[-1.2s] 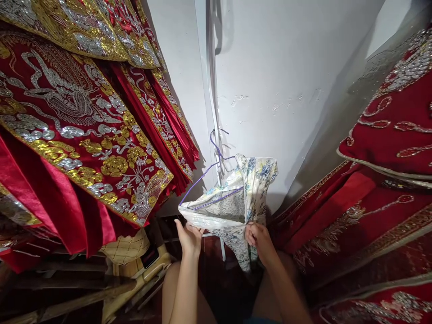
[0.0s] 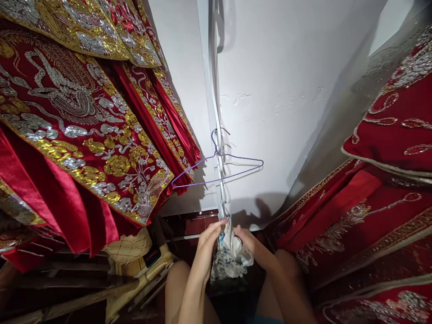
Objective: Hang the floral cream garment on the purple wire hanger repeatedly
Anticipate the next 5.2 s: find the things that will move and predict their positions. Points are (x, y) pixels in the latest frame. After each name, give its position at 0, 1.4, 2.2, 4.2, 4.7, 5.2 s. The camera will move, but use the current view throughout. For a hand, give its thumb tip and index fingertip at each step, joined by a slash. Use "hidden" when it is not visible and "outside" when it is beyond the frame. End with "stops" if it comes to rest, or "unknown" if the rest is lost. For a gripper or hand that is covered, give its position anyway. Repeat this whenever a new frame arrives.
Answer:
floral cream garment: (229, 254) (231, 247) (223, 225) (241, 202) (191, 271) (234, 214)
purple wire hanger: (217, 164) (217, 164) (217, 164) (211, 157) (184, 225) (250, 157)
left hand: (221, 226)/(226, 221) (213, 258)/(205, 260) (174, 219)/(177, 224) (186, 188)/(186, 194) unknown
right hand: (236, 226)/(234, 245) (248, 210)/(243, 208) (242, 191)/(246, 194) (282, 159)/(261, 159) (248, 207)/(240, 210) (304, 177)/(296, 178)

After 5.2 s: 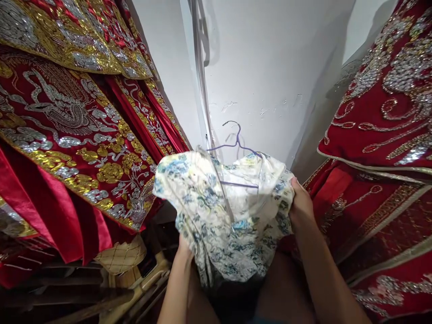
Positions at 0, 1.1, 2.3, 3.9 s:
floral cream garment: (226, 216) (205, 215) (214, 210) (234, 252)
purple wire hanger: (238, 160) (215, 164) stops
left hand: (184, 215)/(199, 214) (195, 247)/(175, 242) (190, 172)/(193, 173) (237, 230)/(239, 224)
right hand: (288, 177)/(282, 178) (224, 239)/(226, 254) (216, 192)/(218, 203) unknown

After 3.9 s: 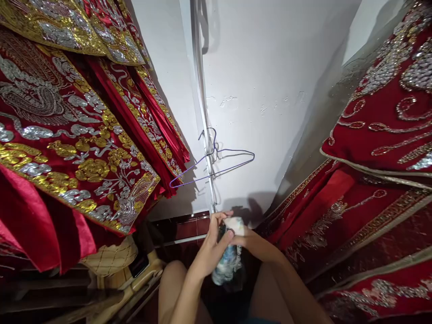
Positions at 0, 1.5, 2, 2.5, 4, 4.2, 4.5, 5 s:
floral cream garment: (229, 257) (221, 222) (234, 219) (223, 221) (204, 227) (201, 228) (196, 224) (208, 210)
purple wire hanger: (213, 162) (223, 170) (218, 168) (218, 165) (206, 173) stops
left hand: (234, 234)/(235, 226) (196, 181)/(196, 178) (177, 182)/(180, 184) (165, 187)/(167, 187) unknown

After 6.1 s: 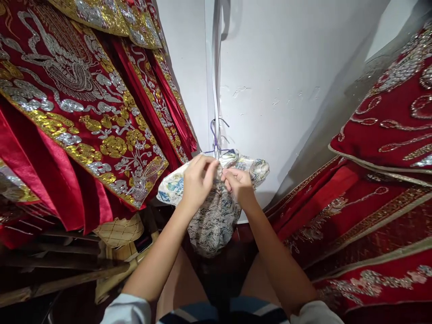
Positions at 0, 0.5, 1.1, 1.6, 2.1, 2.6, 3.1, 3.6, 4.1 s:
floral cream garment: (215, 202) (219, 195) (239, 228) (231, 238) (206, 216) (214, 206) (209, 213) (210, 218) (213, 211)
purple wire hanger: (217, 150) (217, 150) (217, 150) (217, 150) (217, 150) (217, 150) (217, 150) (217, 150) (225, 160)
left hand: (213, 159)/(214, 163) (168, 193)/(172, 197) (232, 209)/(234, 214) (226, 243)/(230, 237) (167, 205)/(168, 213) (181, 186)/(185, 189) (168, 210)/(158, 222) (173, 193)/(167, 202) (188, 169)/(182, 175)
right hand: (222, 171)/(221, 183) (223, 215)/(225, 229) (243, 213)/(240, 224) (227, 212)/(233, 217) (224, 165)/(224, 165) (234, 176)/(236, 181) (231, 178)/(236, 185) (231, 179)/(239, 188) (240, 189)/(236, 179)

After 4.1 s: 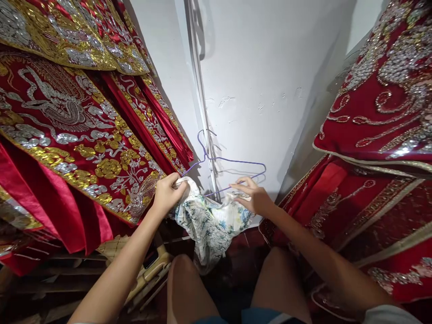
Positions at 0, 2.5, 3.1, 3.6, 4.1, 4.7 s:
floral cream garment: (211, 221) (221, 202) (218, 208) (210, 204) (218, 209) (222, 204)
purple wire hanger: (213, 171) (227, 148) (210, 170) (204, 169) stops
left hand: (183, 181)/(177, 188) (173, 199)/(187, 195) (201, 231)/(198, 222) (213, 233)/(209, 222) (208, 231)/(202, 224) (224, 239)/(226, 244)
right hand: (236, 196)/(232, 186) (278, 167)/(274, 170) (274, 200)/(271, 198) (219, 223)/(224, 230) (229, 231)/(237, 245) (223, 215)/(226, 225)

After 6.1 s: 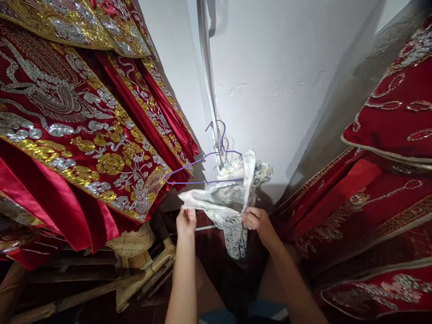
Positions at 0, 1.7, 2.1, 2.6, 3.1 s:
floral cream garment: (231, 200) (248, 279) (218, 238) (218, 231) (233, 213)
right hand: (242, 214)/(247, 223) (265, 289)/(268, 286) (240, 193)/(233, 179) (249, 186)/(248, 188) (263, 188)/(272, 190)

